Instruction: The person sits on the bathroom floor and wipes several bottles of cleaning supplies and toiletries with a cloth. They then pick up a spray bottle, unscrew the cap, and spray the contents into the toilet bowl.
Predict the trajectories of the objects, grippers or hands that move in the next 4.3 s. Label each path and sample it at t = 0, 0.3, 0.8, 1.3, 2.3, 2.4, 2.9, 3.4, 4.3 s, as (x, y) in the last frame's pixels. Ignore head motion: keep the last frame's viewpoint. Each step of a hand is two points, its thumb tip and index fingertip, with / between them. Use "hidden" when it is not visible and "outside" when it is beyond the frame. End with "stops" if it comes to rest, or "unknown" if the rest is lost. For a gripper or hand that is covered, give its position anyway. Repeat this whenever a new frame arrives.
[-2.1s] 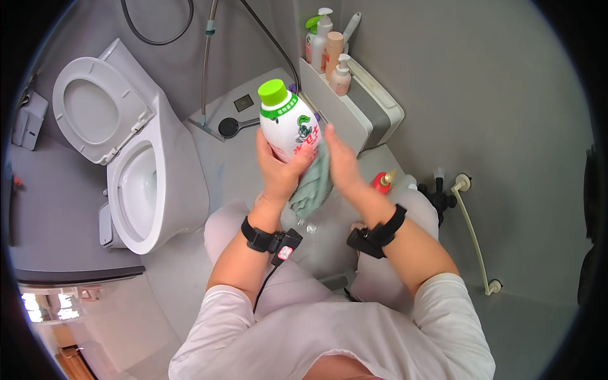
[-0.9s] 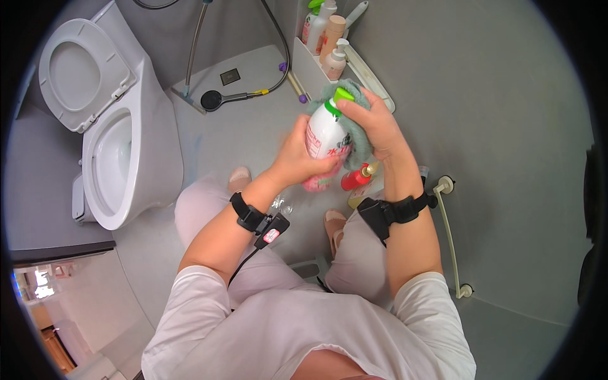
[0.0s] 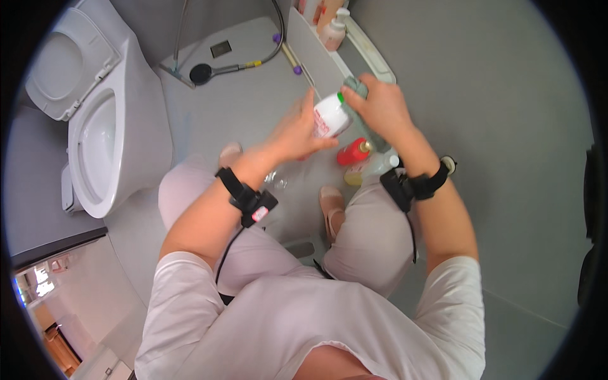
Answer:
green cleaning cloth: (356, 88) (343, 100) (370, 135) (365, 84) (383, 30) (386, 27) (402, 82) (324, 105) (361, 79)
white bottle with green cap: (331, 114) (332, 120) (329, 146) (328, 153) stops
small pale pink pump bottle: (333, 32) (333, 32) (333, 32) (333, 32) (355, 46) (350, 43) (314, 78) (295, 119) (308, 105)
left hand: (332, 142)/(312, 91) (269, 70)/(251, 48) (278, 67)/(268, 56) (288, 67)/(279, 60) (302, 78)/(286, 62) (317, 82)/(295, 52) (326, 108)/(304, 58) (301, 143)/(298, 98) (318, 134)/(305, 89)
right hand: (341, 93)/(359, 89) (341, 106)/(344, 93) (340, 145)/(339, 137) (348, 69)/(358, 57) (384, 35)/(381, 23) (389, 33)/(383, 18) (406, 34)/(416, 29) (315, 113)/(317, 81) (388, 46)/(359, 46)

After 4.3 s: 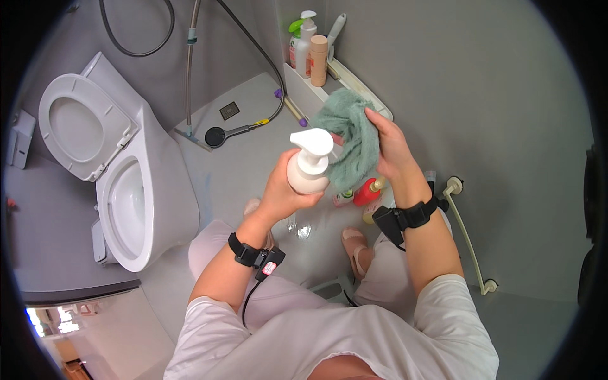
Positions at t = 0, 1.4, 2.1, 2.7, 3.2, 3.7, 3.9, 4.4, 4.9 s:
green cleaning cloth: (349, 138) (336, 179) (310, 172) (335, 208) (318, 176) (319, 182) (301, 162) (313, 185) (328, 200)
small pale pink pump bottle: (309, 168) (318, 180) (301, 153) (328, 218) (291, 153) (294, 134) (267, 137) (281, 152) (297, 169)
left hand: (321, 193)/(304, 153) (320, 209)/(315, 168) (309, 168)/(288, 148) (318, 240)/(336, 200) (311, 181)/(285, 145) (288, 163)/(256, 117) (289, 164)/(263, 120) (297, 175)/(277, 135) (295, 177)/(280, 132)
right hand: (365, 101)/(342, 104) (321, 179)/(301, 146) (296, 147)/(311, 132) (335, 207)/(297, 176) (317, 142)/(302, 145) (322, 135)/(302, 138) (295, 159)/(307, 129) (310, 124)/(294, 138) (310, 147)/(292, 154)

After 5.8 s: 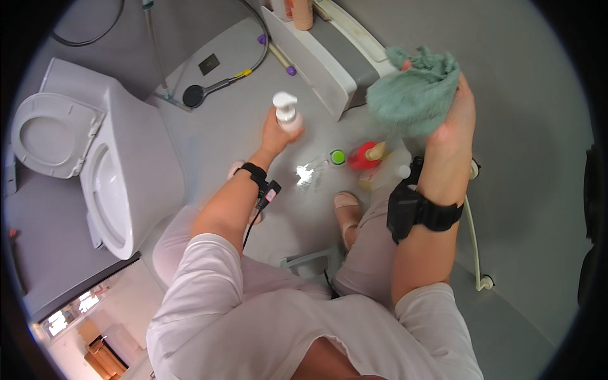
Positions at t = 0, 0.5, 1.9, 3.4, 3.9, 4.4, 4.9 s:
green cleaning cloth: (414, 93) (406, 89) (360, 46) (284, 179) (273, 181) (273, 147) (263, 187)
small pale pink pump bottle: (288, 115) (313, 149) stops
tall peach bottle: (302, 13) (302, 13) (275, 15) (235, 173) (225, 181) (226, 150) (184, 157)
left hand: (303, 128)/(287, 107) (323, 159)/(309, 142) outside (279, 172)/(264, 138) (264, 158)/(247, 131) (257, 164)/(223, 113) (217, 161)/(197, 104)
right hand: (449, 62)/(426, 52) (430, 56)/(408, 50) (376, 15)/(360, 11) (235, 98)/(260, 105) (234, 107)/(262, 100) (275, 54)/(235, 69) (250, 104)/(233, 131)

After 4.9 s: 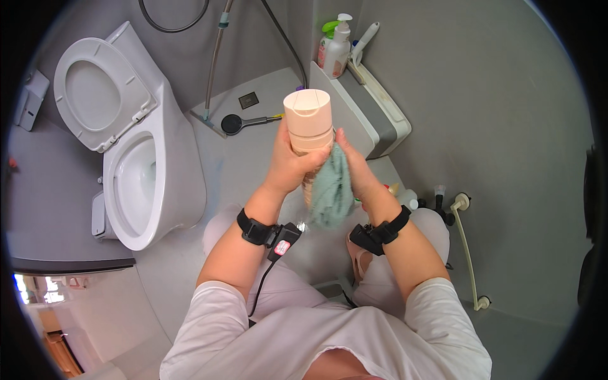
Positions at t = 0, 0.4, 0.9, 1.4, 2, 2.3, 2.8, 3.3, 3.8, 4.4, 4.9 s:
green cleaning cloth: (332, 187) (350, 202) (348, 192) (415, 137) (358, 127) (380, 131) (428, 112) (423, 73) (350, 18) (357, 28) (323, 26)
tall peach bottle: (310, 138) (313, 160) (294, 128) (317, 173) (320, 181) stops
large white pump bottle: (337, 50) (337, 50) (337, 50) (337, 50) (337, 50) (337, 50) (337, 50) (337, 50) (330, 44) (319, 35) (295, 15)
left hand: (328, 149)/(311, 113) (314, 149)/(314, 123) (310, 136)/(284, 109) (325, 179)/(314, 163) (310, 202)/(305, 182) (279, 175)/(276, 162) (268, 117)/(274, 108) (335, 66)/(318, 49) (350, 51)/(344, 40) (328, 42)/(322, 34) (301, 24)/(288, 13)
right hand: (340, 125)/(314, 144) (321, 164)/(303, 170) (354, 143)/(343, 153) (438, 117)/(424, 110) (380, 114)/(366, 109) (399, 126)/(390, 121) (445, 102)/(437, 101) (436, 67)/(428, 68) (348, 23)/(352, 15) (348, 31)/(354, 27) (314, 27)/(315, 27)

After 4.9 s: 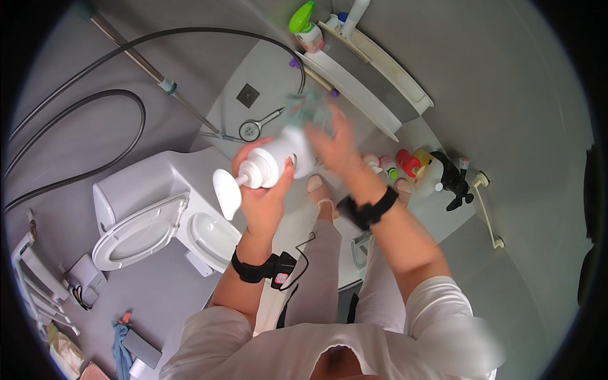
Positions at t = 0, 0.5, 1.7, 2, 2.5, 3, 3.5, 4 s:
green cleaning cloth: (309, 112) (329, 171) (317, 159) (292, 173) (349, 199) (361, 206) (404, 142) (321, 41)
large white pump bottle: (277, 163) (277, 214) (294, 236) (293, 241) (322, 238) (320, 186) (327, 149) (332, 153)
left hand: (291, 165)/(261, 142) (275, 235)/(243, 175) (301, 246)/(272, 201) (309, 252)/(292, 213) (299, 260)/(261, 213) (316, 186)/(294, 168) (340, 156)/(328, 143) (345, 165)/(336, 148)
right hand: (301, 133)/(298, 115) (319, 159)/(308, 164) (308, 175)/(296, 161) (298, 198)/(293, 184) (351, 176)/(331, 178) (380, 190)/(367, 187) (419, 116)/(404, 114) (300, 34)/(299, 9)

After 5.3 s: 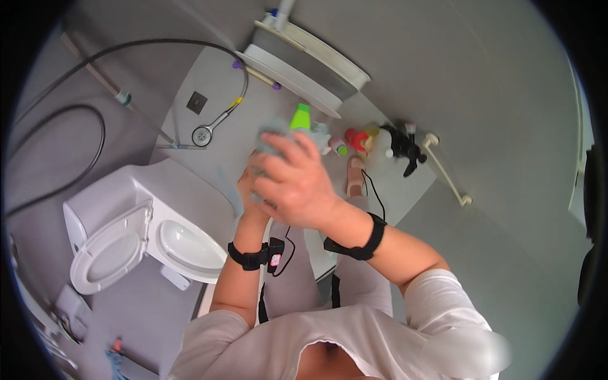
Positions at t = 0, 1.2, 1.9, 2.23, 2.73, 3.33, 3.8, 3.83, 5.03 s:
green cleaning cloth: (271, 141) (293, 150) (287, 158) (271, 142) (283, 155) (278, 136) (290, 170) (291, 172) (326, 158)
spray bottle with green trigger: (296, 133) (308, 167) (271, 158) (273, 174) (261, 143) (282, 152) (269, 143) (267, 142) (232, 125)
left hand: (291, 177)/(275, 154) (292, 179)/(264, 142) (226, 177)/(245, 133) (258, 177)/(231, 136) (256, 165)/(240, 129) (277, 170)/(253, 140) (266, 175)/(231, 144) (266, 175)/(231, 144) (246, 129)/(233, 124)
right hand: (264, 182)/(266, 171) (300, 162)/(298, 140) (265, 196)/(265, 176) (271, 124)/(263, 128) (284, 149)/(283, 128) (276, 131)/(275, 124) (284, 145)/(272, 152) (286, 145)/(271, 153) (343, 139)/(324, 140)

